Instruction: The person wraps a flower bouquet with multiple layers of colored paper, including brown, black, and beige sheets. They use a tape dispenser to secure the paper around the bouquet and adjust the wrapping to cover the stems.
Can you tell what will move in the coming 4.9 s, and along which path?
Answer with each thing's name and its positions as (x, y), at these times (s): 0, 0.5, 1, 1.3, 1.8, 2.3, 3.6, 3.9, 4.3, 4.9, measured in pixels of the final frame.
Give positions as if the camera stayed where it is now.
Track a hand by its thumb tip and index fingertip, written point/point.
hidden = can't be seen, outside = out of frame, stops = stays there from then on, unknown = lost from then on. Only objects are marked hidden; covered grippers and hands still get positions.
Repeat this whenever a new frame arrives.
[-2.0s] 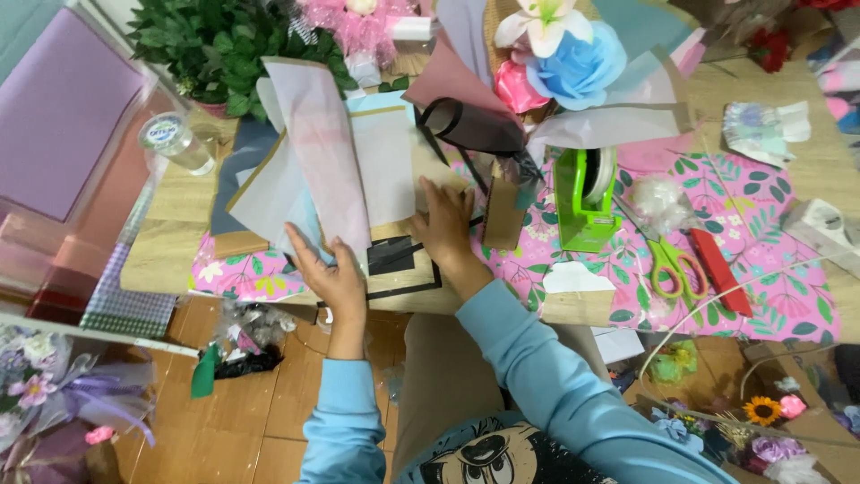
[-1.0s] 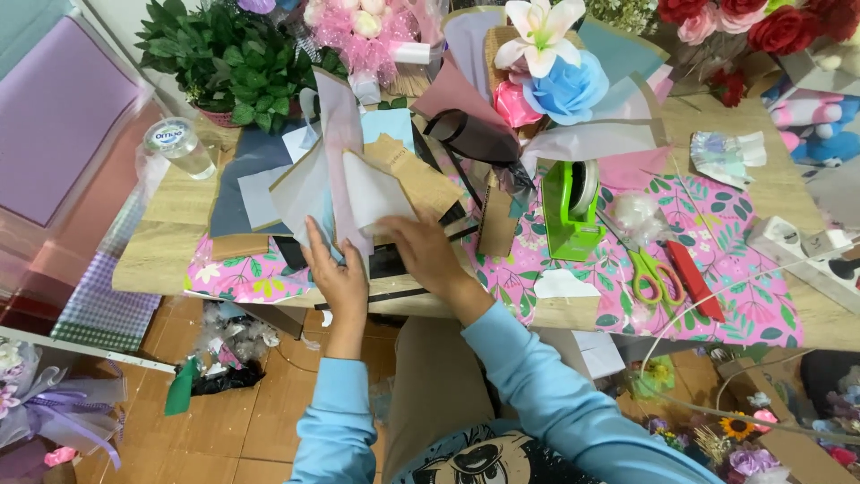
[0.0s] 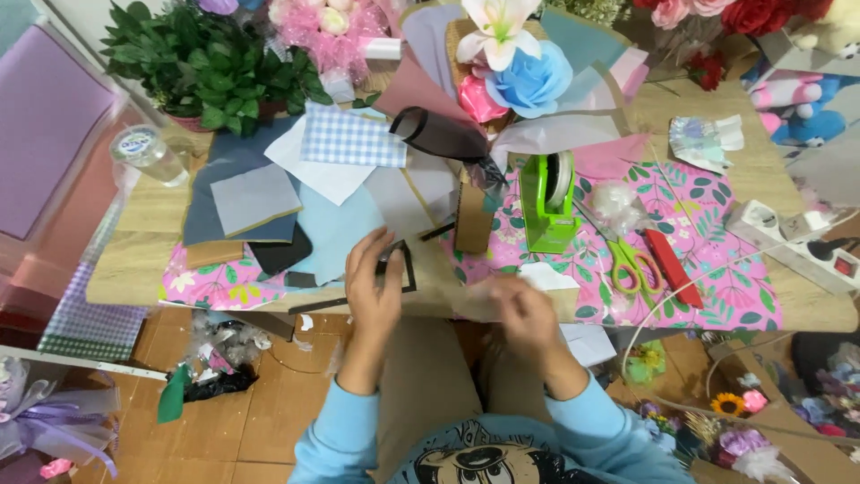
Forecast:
beige wrapping paper sheet: (450, 280) (430, 279) (489, 257) (518, 254) (537, 255) (527, 245) (568, 234) (558, 221) (538, 166) (579, 219)
left hand: (400, 252)/(391, 235) (493, 322)/(496, 295) (495, 299)/(478, 310) (507, 308)/(494, 286) (486, 268)/(486, 262) (479, 267)/(479, 262) (498, 243)/(493, 228) (500, 213)/(496, 202) (484, 173)/(476, 164) (507, 212)/(506, 206)
right hand: (495, 293)/(494, 298) (472, 335)/(477, 317) (494, 310)/(505, 280) (502, 288)/(500, 286) (499, 284)/(500, 280) (497, 280)/(499, 281) (500, 229)/(502, 246) (496, 216)/(488, 215) (499, 192)/(507, 194) (510, 210)/(513, 203)

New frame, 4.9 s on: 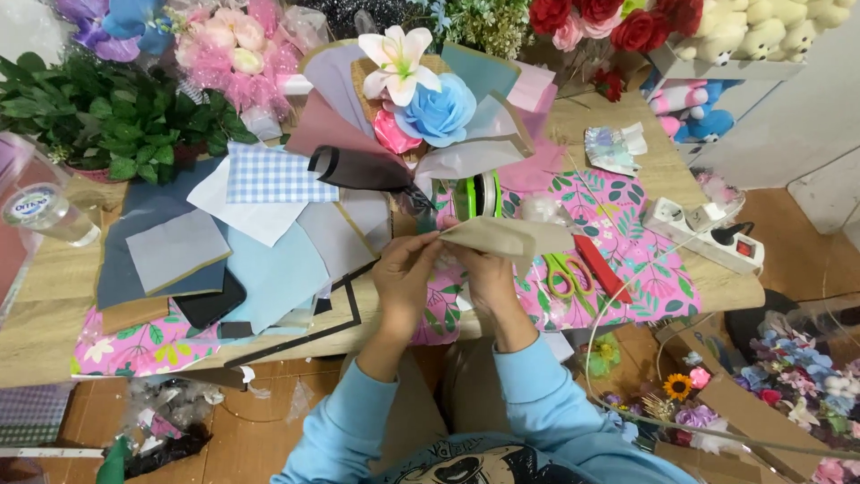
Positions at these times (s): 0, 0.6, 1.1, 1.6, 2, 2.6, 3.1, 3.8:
beige wrapping paper sheet: (505, 238) (512, 234) (492, 219) (490, 231) (477, 242) (436, 219) (428, 224) (433, 231)
paper-wrapped bouquet with white lily and blue rose: (410, 134) (410, 139) (422, 161) (406, 187) (401, 198) (345, 202) (334, 218) (341, 224)
left hand: (436, 239)/(434, 233) (426, 203)/(394, 184) (431, 236)/(423, 242) (429, 271)/(412, 261) (449, 256)/(425, 235) (387, 248)/(353, 247) (392, 250)/(356, 240) (389, 262)/(352, 253)
right hand: (440, 237)/(444, 228) (458, 231)/(457, 220) (433, 226)/(444, 199) (428, 252)/(426, 237) (424, 259)/(424, 237) (508, 245)/(500, 231) (449, 240)/(462, 241) (450, 251)/(457, 251)

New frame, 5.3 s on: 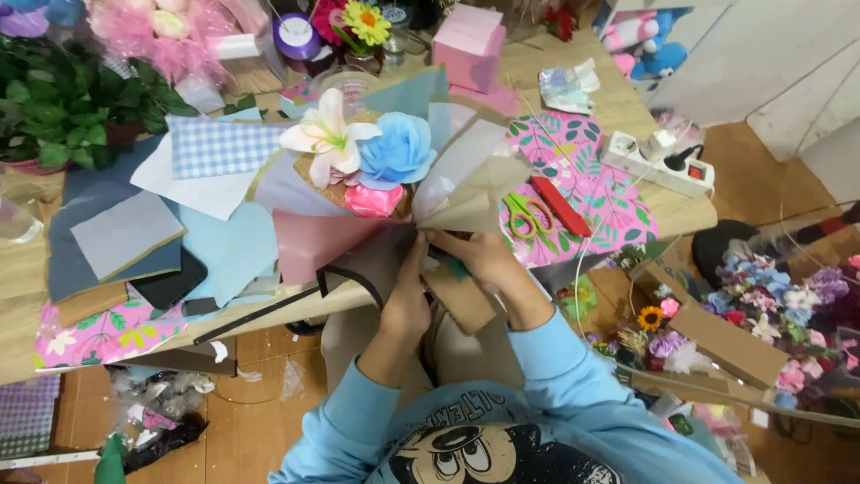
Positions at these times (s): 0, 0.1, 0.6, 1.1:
beige wrapping paper sheet: (473, 199) (475, 196) (464, 195) (443, 188)
paper-wrapped bouquet with white lily and blue rose: (387, 195) (388, 200) (418, 229) (403, 226)
left hand: (432, 220)/(437, 219) (435, 227)/(435, 228) (510, 394)/(507, 379) (443, 232)/(441, 247)
right hand: (425, 239)/(430, 214) (428, 240)/(433, 211) (465, 236)/(451, 216) (454, 222)/(444, 219)

